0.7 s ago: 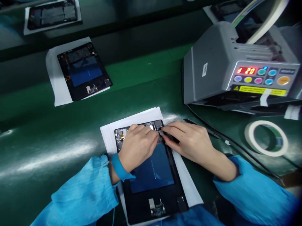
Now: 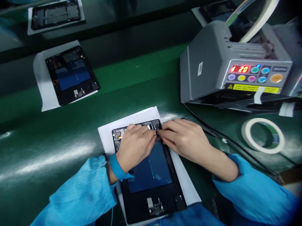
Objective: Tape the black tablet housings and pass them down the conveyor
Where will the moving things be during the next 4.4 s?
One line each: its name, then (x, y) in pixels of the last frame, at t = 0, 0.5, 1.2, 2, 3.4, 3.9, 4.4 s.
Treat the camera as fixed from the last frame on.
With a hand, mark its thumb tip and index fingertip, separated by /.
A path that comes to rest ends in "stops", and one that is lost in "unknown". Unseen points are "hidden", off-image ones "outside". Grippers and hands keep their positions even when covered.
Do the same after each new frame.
black tablet housing on white paper: (148, 169) (149, 171) (57, 183) (48, 184) (27, 182) stops
black tablet housing on white paper: (72, 75) (72, 75) (72, 75) (20, 99) (137, 169) stops
small white tape strip: (158, 132) (62, 143) stops
small white tape strip: (259, 95) (259, 95) hidden hidden (256, 90) (187, 135) (157, 142)
left hand: (155, 136)/(152, 138) (116, 166)/(114, 156) (4, 193)/(15, 177) outside/(4, 178) (122, 194)/(128, 181) (131, 175)/(133, 169) (146, 138)/(142, 137)
right hand: (161, 133)/(160, 134) (169, 147)/(163, 130) (94, 123)/(96, 114) (53, 109)/(60, 111) (248, 109)/(257, 98) (190, 135)/(186, 135) (160, 141)/(154, 134)

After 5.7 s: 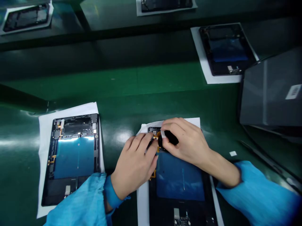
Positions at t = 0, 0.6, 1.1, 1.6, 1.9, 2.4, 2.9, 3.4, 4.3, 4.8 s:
small white tape strip: (163, 134) (159, 134) (157, 136) (155, 136) (157, 129) stops
small white tape strip: outside outside outside outside outside outside outside (265, 166) (207, 150) (207, 150)
left hand: (156, 155)/(158, 141) (157, 155)/(158, 141) (157, 158)/(157, 144) (154, 158)/(155, 144) (153, 152)/(158, 140) (162, 147)/(160, 135) (164, 144)/(163, 135) (166, 150)/(169, 143) (205, 145)/(197, 145) (203, 146)/(197, 147)
right hand: (166, 135)/(161, 132) (161, 134)/(158, 132) (159, 138)/(156, 133) (162, 142)/(155, 135) (177, 165)/(168, 153) outside outside (294, 177)/(274, 171) (217, 151)/(206, 142) (216, 151)/(207, 143)

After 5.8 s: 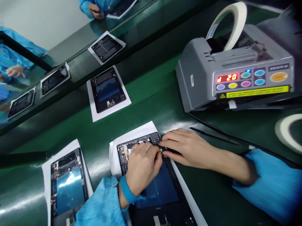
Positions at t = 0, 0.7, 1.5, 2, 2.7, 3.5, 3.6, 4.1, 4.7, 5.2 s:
small white tape strip: (163, 153) (163, 153) (163, 154) (164, 154) (163, 153) (164, 153) (164, 154) (165, 158) (165, 161) (163, 168)
left hand: (158, 152)/(158, 155) (158, 152)/(158, 155) (158, 152)/(159, 155) (158, 151)/(158, 155) (157, 151)/(158, 154) (159, 151)/(160, 153) (160, 151)/(160, 153) (161, 151)/(162, 154) (162, 151)/(164, 152) (158, 154)/(157, 156)
right hand: (164, 151)/(160, 146) (165, 152)/(160, 147) (165, 152)/(160, 147) (165, 151)/(160, 147) (164, 151)/(159, 145) (167, 151)/(162, 145) (167, 152)/(161, 146) (167, 156)/(162, 148) (167, 157)/(163, 148) (167, 162)/(162, 154)

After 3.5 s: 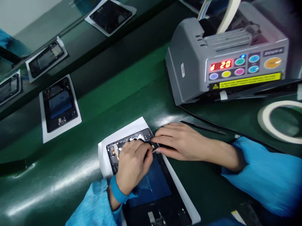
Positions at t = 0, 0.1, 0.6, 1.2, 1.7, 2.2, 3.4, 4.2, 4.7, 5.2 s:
small white tape strip: (155, 150) (155, 151) (157, 155) (156, 159) (155, 166) (155, 152) (151, 145) stops
small white tape strip: outside outside outside outside outside outside outside outside outside (163, 181)
left hand: (150, 149)/(151, 151) (151, 149)/(152, 151) (152, 149)/(153, 151) (153, 149)/(155, 149) (149, 153)/(149, 154) (148, 150)/(148, 152) (148, 149)/(148, 151) (146, 149)/(146, 151) (147, 145)/(146, 149) (115, 177)/(113, 164)
right hand: (158, 149)/(152, 143) (158, 150)/(152, 143) (158, 154)/(153, 146) (158, 155)/(154, 145) (159, 160)/(153, 152) (158, 153)/(153, 146) (152, 144)/(154, 145) (163, 158)/(155, 152) outside (172, 182)/(164, 178)

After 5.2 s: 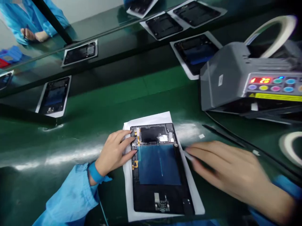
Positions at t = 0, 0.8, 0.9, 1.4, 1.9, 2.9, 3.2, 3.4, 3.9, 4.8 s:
black tablet housing on white paper: (54, 97) (54, 97) (54, 97) (55, 94) (142, 125) (168, 161) stops
small white tape strip: (187, 155) (133, 135) (133, 135) (133, 136) (171, 123) (151, 125) (148, 123) (148, 123) (145, 125) (154, 120)
left hand: (134, 149)/(134, 139) (76, 117)/(76, 114) (71, 109)/(67, 108) (72, 94)/(66, 91) (164, 168)/(163, 165) (147, 141)/(147, 134) (145, 137)/(148, 130) (145, 137)/(148, 130) (144, 138)/(147, 130) (145, 129)/(152, 123)
right hand: (194, 160)/(187, 154) (138, 135)/(135, 133) (138, 136)/(135, 133) (138, 136)/(134, 135) (168, 125)/(147, 124) (158, 126)/(154, 121) (153, 125)/(151, 120) (153, 125)/(151, 120) (150, 127)/(149, 126) (282, 113)/(281, 102)

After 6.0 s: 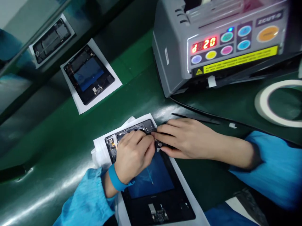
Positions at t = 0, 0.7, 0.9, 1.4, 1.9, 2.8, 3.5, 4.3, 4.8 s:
small white tape strip: (159, 145) (158, 148) (154, 137) (153, 135) (153, 134) (152, 135) stops
left hand: (152, 141)/(153, 143) (149, 143)/(151, 143) (149, 143)/(150, 145) (149, 142)/(150, 145) (149, 143)/(150, 145) (149, 143)/(150, 146) (148, 142)/(150, 145) (147, 141)/(149, 146) (140, 155)/(144, 151)
right hand: (161, 146)/(154, 136) (160, 147)/(154, 138) (158, 135)/(154, 130) (156, 133)/(153, 131) (155, 133)/(153, 131) (155, 133)/(154, 133) (154, 134)/(153, 133) (154, 133)/(151, 133) (160, 150)/(152, 138)

